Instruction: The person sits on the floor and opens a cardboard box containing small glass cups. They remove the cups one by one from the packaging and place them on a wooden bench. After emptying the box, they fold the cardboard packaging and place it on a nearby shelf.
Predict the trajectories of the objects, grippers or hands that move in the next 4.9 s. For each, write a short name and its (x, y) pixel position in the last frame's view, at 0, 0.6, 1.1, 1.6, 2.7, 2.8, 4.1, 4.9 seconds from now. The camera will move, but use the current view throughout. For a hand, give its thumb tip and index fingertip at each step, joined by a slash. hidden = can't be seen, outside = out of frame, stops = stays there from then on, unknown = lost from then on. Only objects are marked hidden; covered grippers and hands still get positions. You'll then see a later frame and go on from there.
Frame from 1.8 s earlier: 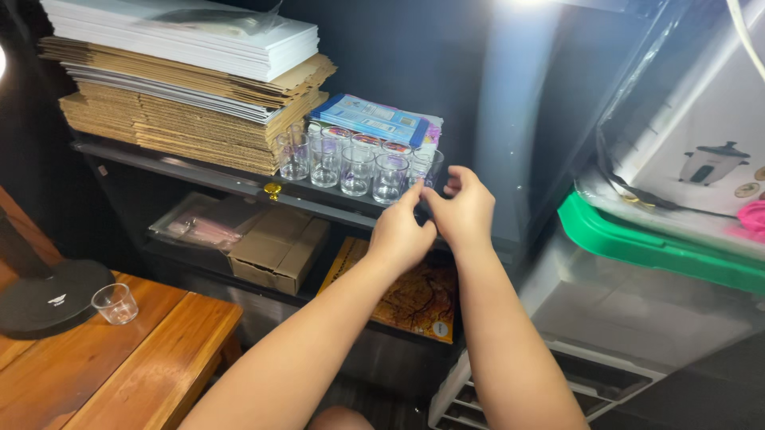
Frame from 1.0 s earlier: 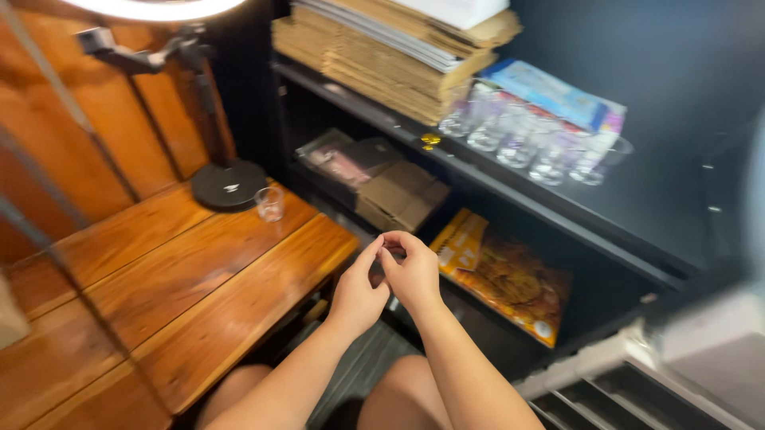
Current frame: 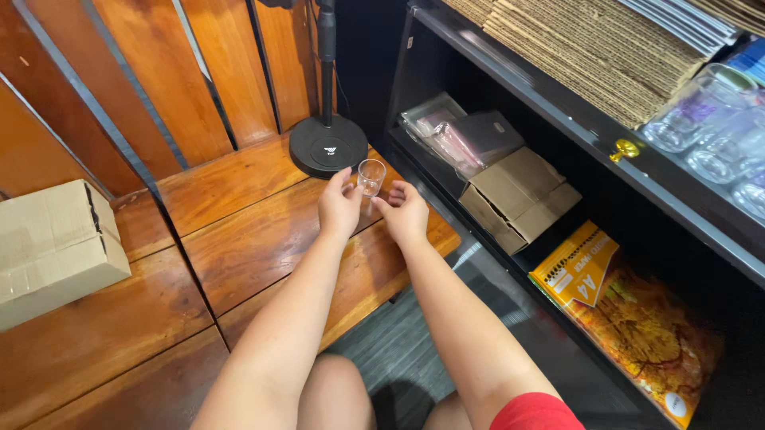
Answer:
small clear glass cup: (371, 178) (372, 181) (406, 219) (601, 264) outside outside outside hidden
left hand: (360, 188)/(349, 169) (372, 192)/(362, 170) (403, 237)/(392, 208) (599, 295)/(587, 248) outside outside (579, 337)/(594, 303) (418, 393)/(418, 357)
right hand: (373, 200)/(393, 184) (370, 195)/(385, 173) (400, 238)/(421, 210) (579, 288)/(620, 260) outside outside (585, 312)/(597, 294) (411, 358)/(406, 339)

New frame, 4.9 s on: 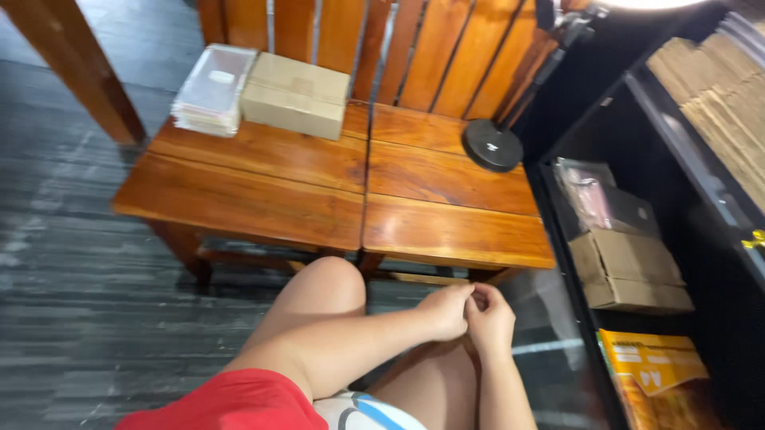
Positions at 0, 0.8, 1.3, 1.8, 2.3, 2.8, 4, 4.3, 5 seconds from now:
cardboard box of glass cups: (295, 96) (295, 96) (295, 96) (295, 96) (303, 101) (330, 135) (402, 199) (403, 198) (396, 201)
left hand: (466, 316)/(478, 298) (294, 215)/(295, 201) (224, 196)/(221, 184) (260, 104)/(249, 92) (267, 101)/(252, 94) (294, 135)/(275, 122) (357, 205)/(347, 188) (359, 180)/(351, 152) (369, 132)/(361, 134)
right hand: (471, 298)/(473, 287) (392, 266)/(395, 258) (372, 254)/(376, 248) (351, 138)/(362, 134) (325, 109)/(341, 110) (353, 147)/(369, 149) (444, 223)/(453, 215) (444, 217)/(453, 206) (442, 214)/(452, 202)

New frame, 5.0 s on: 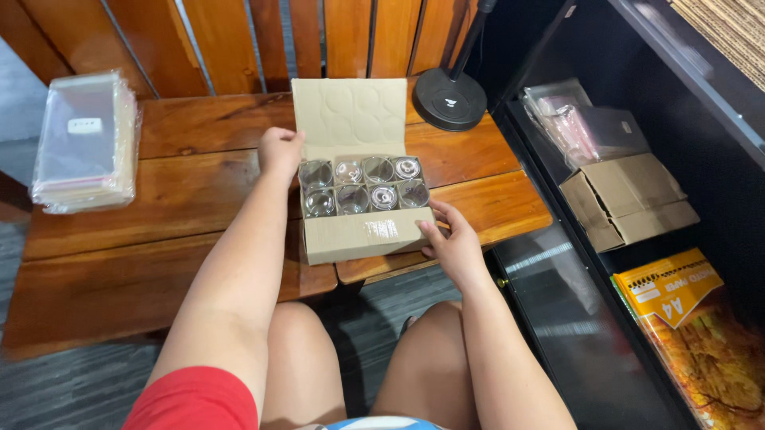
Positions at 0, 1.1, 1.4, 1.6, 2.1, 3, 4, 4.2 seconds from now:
cardboard box of glass cups: (363, 201) (348, 196) (350, 193) stops
left hand: (305, 134)/(296, 137) (272, 180)/(263, 175) (295, 241)/(290, 229) (300, 240)/(295, 228) (305, 246)/(295, 231) (296, 232)/(292, 224) (308, 215)/(302, 213) (309, 214)/(305, 211)
right hand: (423, 223)/(430, 201) (407, 214)/(417, 209) (413, 215)/(417, 207) (421, 213)/(424, 203) (418, 212)/(421, 203) (416, 209)/(414, 206) (407, 198)/(410, 196) (412, 200)/(414, 197)

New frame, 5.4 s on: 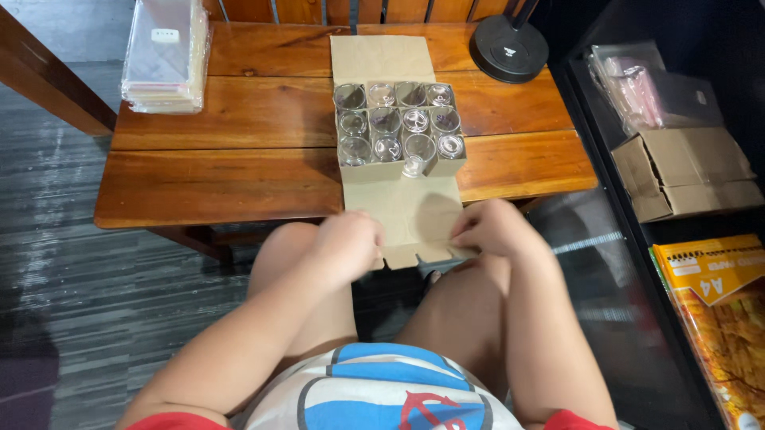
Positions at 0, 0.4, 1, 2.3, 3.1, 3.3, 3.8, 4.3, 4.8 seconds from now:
small clear glass cup: (417, 155) (417, 155) (417, 155) (484, 108) (549, 88) (545, 88) (550, 86) stops
left hand: (380, 251)/(381, 248) (399, 267)/(386, 258) (407, 204)/(404, 181) (476, 131)/(478, 88) (556, 96)/(549, 76) (553, 95)/(544, 77) (570, 103)/(549, 88) (378, 126)/(376, 116) (374, 154)/(375, 143)
right hand: (452, 244)/(452, 235) (412, 254)/(412, 249) (427, 199)/(429, 189) (481, 132)/(498, 90) (548, 95)/(573, 73) (546, 95)/(570, 74) (556, 104)/(581, 83) (457, 129)/(467, 108) (383, 160)/(397, 140)

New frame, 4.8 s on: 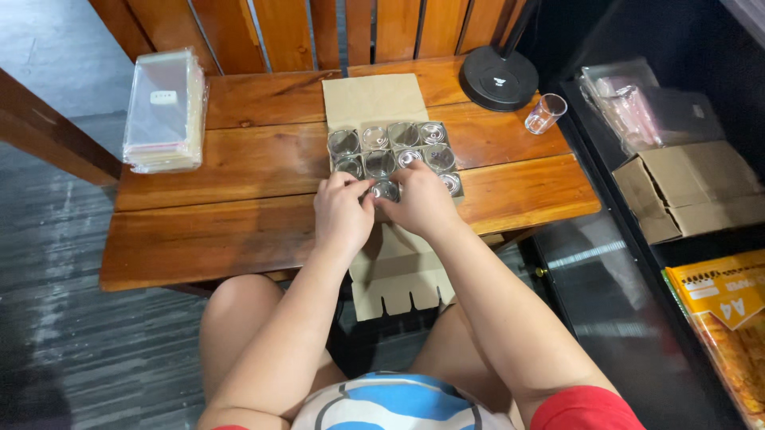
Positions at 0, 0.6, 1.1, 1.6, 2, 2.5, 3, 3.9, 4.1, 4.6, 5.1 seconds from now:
small clear glass cup: (385, 192) (389, 184) (401, 173) (424, 161) (496, 168) (553, 149) (550, 135) (560, 132) stops
left hand: (371, 198)/(371, 186) (370, 187)/(374, 176) (378, 169)/(374, 172) (438, 168)/(390, 143) (511, 189)/(490, 152) (563, 163)/(549, 141) (556, 151)/(542, 134) (560, 150)/(546, 134) (485, 152)/(486, 139) (436, 187)/(437, 177) (434, 167)/(435, 176)
right hand: (380, 204)/(393, 182) (380, 201)/(400, 179) (394, 184)/(409, 163) (425, 189)/(443, 156) (498, 191)/(512, 166) (554, 161)/(569, 148) (549, 142)/(565, 134) (575, 144)/(584, 130) (507, 151)/(513, 141) (443, 190)/(451, 172) (442, 186)/(450, 177)

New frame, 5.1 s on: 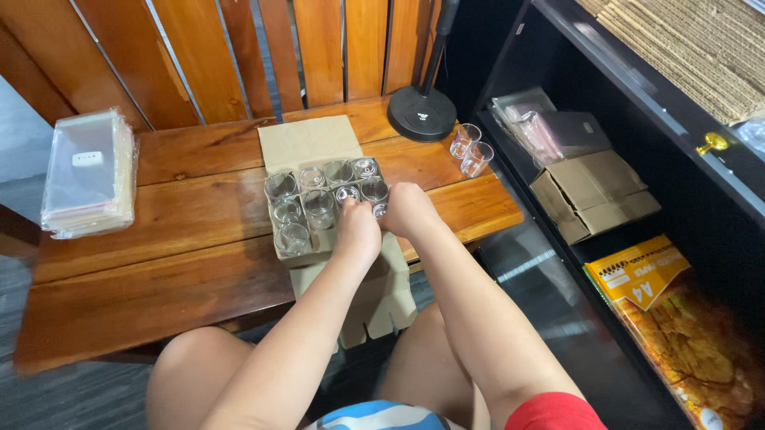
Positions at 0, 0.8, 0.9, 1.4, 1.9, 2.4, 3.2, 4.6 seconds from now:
small clear glass cup: (380, 210) (408, 183) (413, 184) (435, 184) (472, 192) (489, 181) stops
left hand: (368, 203)/(371, 210) (389, 187)/(389, 193) (395, 185)/(392, 187) (443, 189)/(418, 147) (477, 206)/(464, 176) (485, 196)/(476, 175) (486, 194)/(474, 172) (369, 207)/(363, 186)
right hand: (379, 219)/(387, 209) (404, 189)/(411, 172) (412, 191)/(418, 163) (436, 202)/(457, 181) (465, 209)/(482, 185) (477, 193)/(497, 179) (477, 188)/(497, 177) (376, 209)/(378, 180)

